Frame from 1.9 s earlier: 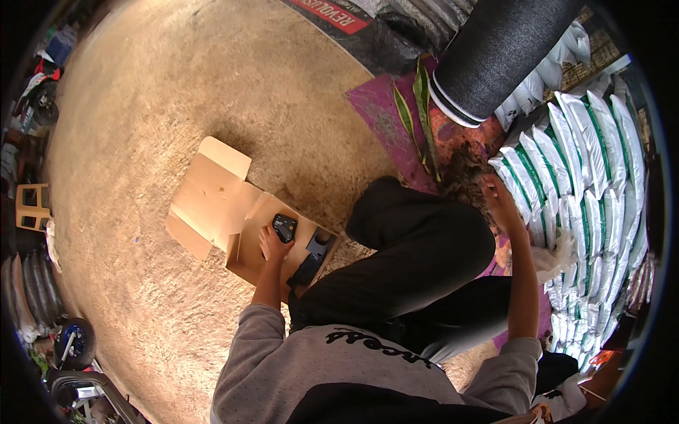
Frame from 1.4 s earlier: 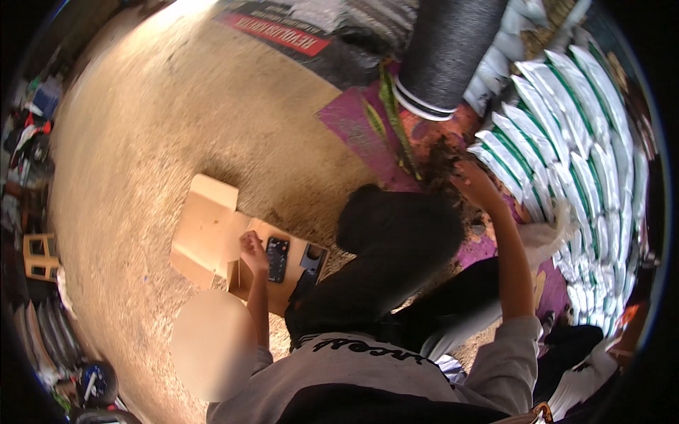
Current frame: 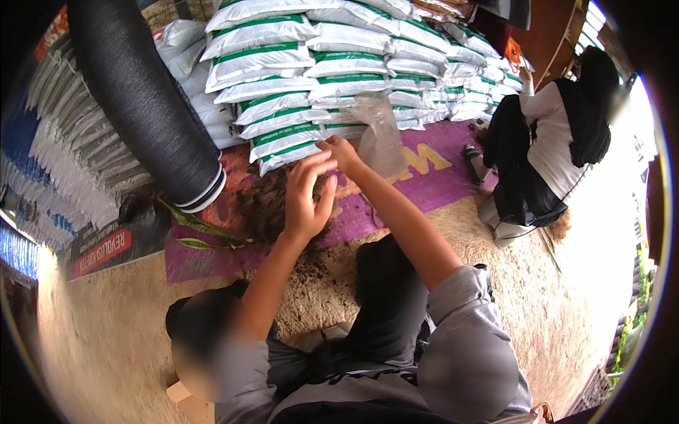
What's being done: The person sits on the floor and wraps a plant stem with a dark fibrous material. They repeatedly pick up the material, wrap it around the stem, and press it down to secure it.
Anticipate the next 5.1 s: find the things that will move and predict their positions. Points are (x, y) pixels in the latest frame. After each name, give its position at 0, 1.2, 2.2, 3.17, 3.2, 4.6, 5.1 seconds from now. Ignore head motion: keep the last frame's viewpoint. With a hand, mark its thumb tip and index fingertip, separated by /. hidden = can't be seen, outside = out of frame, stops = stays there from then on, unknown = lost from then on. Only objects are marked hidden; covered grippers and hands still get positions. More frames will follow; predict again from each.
dark fibrous soil clump: hidden (325, 205) (325, 205) (340, 202) (334, 199) (269, 191) (262, 214)
left hand: (331, 178)/(332, 163) (245, 274)/(238, 272) (275, 239)/(271, 237) (294, 233)/(291, 230) (299, 230)/(296, 227) (262, 199)/(259, 198) (232, 204)/(258, 184)
right hand: (316, 143)/(322, 145) (413, 262)/(409, 241) (332, 234)/(336, 222) (337, 198)/(341, 197) (339, 192)/(340, 195) (273, 186)/(277, 188) (270, 204)/(272, 194)

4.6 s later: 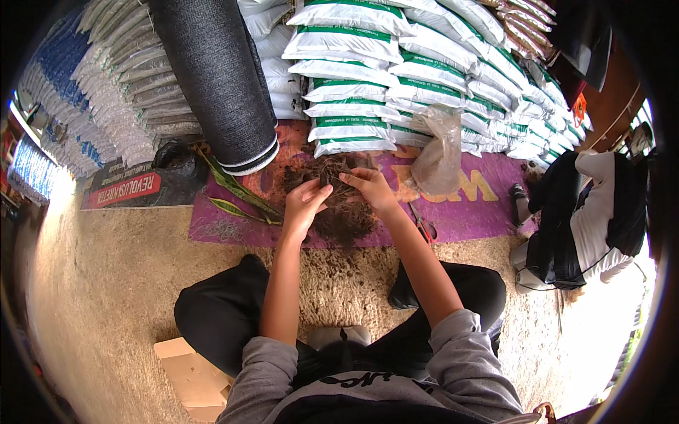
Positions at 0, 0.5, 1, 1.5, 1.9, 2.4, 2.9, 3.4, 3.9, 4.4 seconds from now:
dark fibrous soil clump: (335, 178) (323, 199) (319, 192) (322, 200) (308, 198) (311, 198) (313, 193) (318, 196) (326, 187) (341, 187)
left hand: (326, 184)/(320, 181) (291, 180)/(325, 167) (300, 178)/(319, 167) (307, 183)/(325, 176) (287, 186)/(309, 173) (286, 181)/(315, 170) (289, 178)/(310, 173) (295, 176)/(320, 169) (317, 177)/(322, 169) (323, 175)/(328, 165)
right hand: (342, 174)/(343, 176) (333, 192)/(338, 181) (331, 209)/(325, 157) (324, 219)/(338, 165) (310, 230)/(311, 204) (324, 207)/(329, 184) (331, 205)/(331, 199) (332, 202)/(331, 200) (340, 191)/(345, 182) (352, 186)/(355, 178)

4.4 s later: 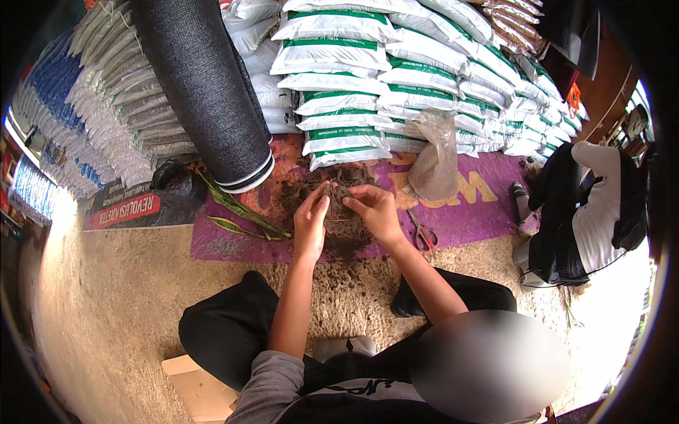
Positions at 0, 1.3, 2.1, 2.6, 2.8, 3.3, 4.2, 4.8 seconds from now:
dark fibrous soil clump: (335, 204) (309, 209) (287, 214) (273, 211) (302, 208) (315, 207) (304, 205) (305, 205)
left hand: (317, 193)/(322, 181) (287, 195)/(312, 183) (263, 198)/(279, 187) (241, 202)/(265, 181) (272, 197)/(298, 179) (300, 191)/(309, 179) (282, 186)/(299, 171) (278, 186)/(304, 173)
right hand: (347, 201)/(349, 193) (324, 239)/(321, 213) (321, 256)/(315, 252) (368, 195)/(365, 181) (326, 225)/(322, 208) (326, 229)/(324, 222) (314, 232)/(306, 181) (318, 229)/(325, 167)

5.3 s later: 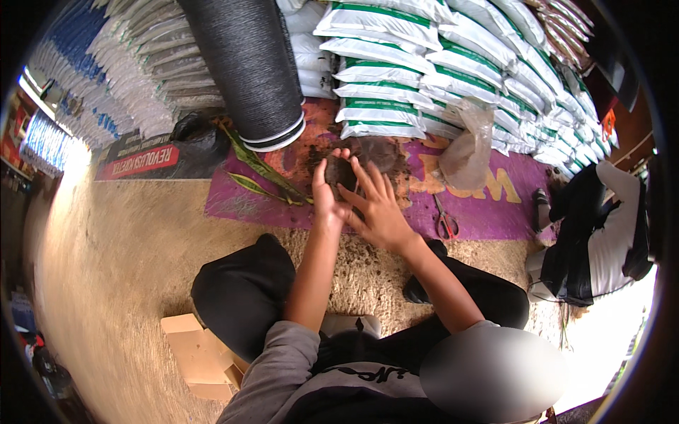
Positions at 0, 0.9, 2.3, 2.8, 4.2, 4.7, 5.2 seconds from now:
dark fibrous soil clump: (339, 175) (251, 199) (251, 221) (263, 199) (399, 180) (398, 208) (381, 217)
long yellow-edged snake plant leaf: (256, 165) (256, 165) (250, 154) (230, 137) (451, 84) (461, 120) (419, 126)
left hand: (322, 161)/(336, 150) (233, 191)/(243, 180) (229, 220)/(239, 206) (242, 200)/(251, 184) (399, 165)/(400, 153) (384, 181)/(410, 179) (370, 188)/(392, 191)
right hand: (343, 214)/(345, 187) (372, 232)/(375, 232) (297, 201)/(294, 192) (311, 206)/(296, 198) (417, 173)/(421, 153) (424, 147)/(425, 141) (397, 153)/(398, 145)

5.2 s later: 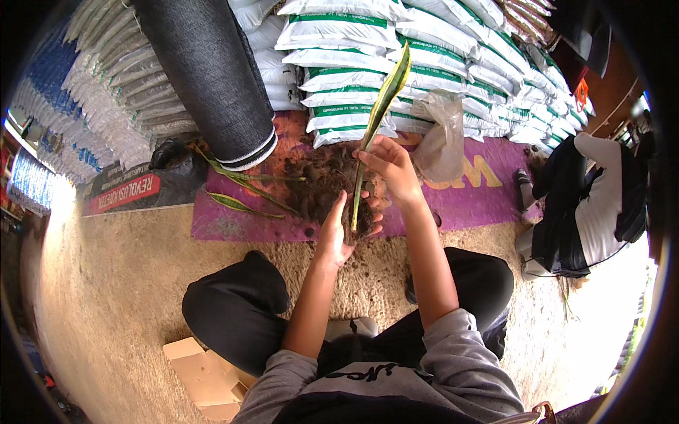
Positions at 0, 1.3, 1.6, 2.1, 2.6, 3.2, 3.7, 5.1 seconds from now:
dark fibrous soil clump: (356, 219) (317, 208) (320, 212) (313, 210) (316, 210) (321, 208) (325, 208) (292, 211)
long yellow-edged snake plant leaf: (372, 127) (290, 136) (276, 136) (256, 138) (263, 133) (267, 123) (300, 117) (253, 144)
left hand: (341, 193)/(364, 193) (297, 183)/(306, 180) (289, 183)/(299, 178) (282, 186)/(292, 180) (282, 185)/(292, 180) (290, 182)/(301, 180) (301, 182)/(312, 183) (275, 193)/(283, 189)
right hand: (363, 155)/(363, 147) (338, 193)/(344, 176) (315, 229)/(319, 190) (315, 215)/(313, 197) (314, 221)/(315, 203) (317, 214)/(321, 196) (334, 230)/(338, 157) (314, 232)/(309, 202)

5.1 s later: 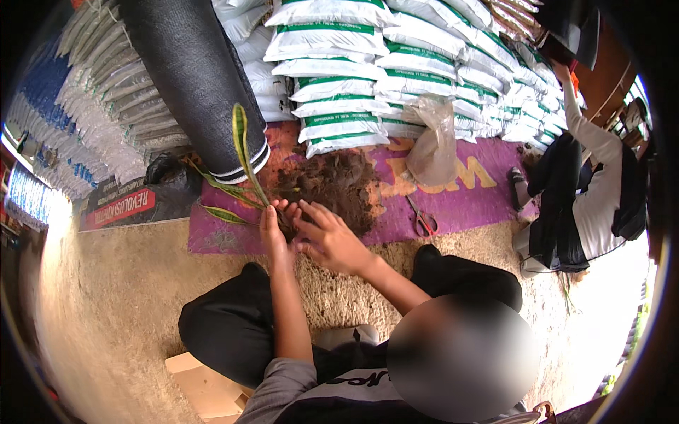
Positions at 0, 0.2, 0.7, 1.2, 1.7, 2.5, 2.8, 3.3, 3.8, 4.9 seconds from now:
dark fibrous soil clump: (286, 225) (276, 228) (280, 223) (287, 220) (292, 219) (293, 209) (291, 219) (297, 224) (301, 225) (325, 206)
long yellow-edged snake plant leaf: (245, 159) (233, 172) (238, 171) (243, 169) (245, 169) (242, 148) (251, 154) (255, 156) (264, 168) (284, 121)
extra dark fibrous soil clump: hidden hidden hidden (320, 220) (333, 202) (298, 204) (298, 214) (301, 219) (303, 224) (331, 201)
left hand: (269, 207)/(276, 203) (256, 210)/(265, 204) (263, 207)/(271, 203) (272, 206)/(278, 204) (272, 205)/(279, 200) (286, 203)/(292, 195) (266, 213)/(294, 189) (279, 206)/(294, 198) (284, 206)/(299, 199) (299, 199)/(303, 181)
right hand: (308, 245)/(303, 215) (346, 236)/(350, 226) (351, 239)/(357, 237) (323, 227)/(312, 211) (332, 202)/(336, 195) (300, 215)/(300, 188) (297, 230)/(298, 197) (300, 230)/(295, 199) (302, 232)/(296, 206) (324, 201)/(328, 186)

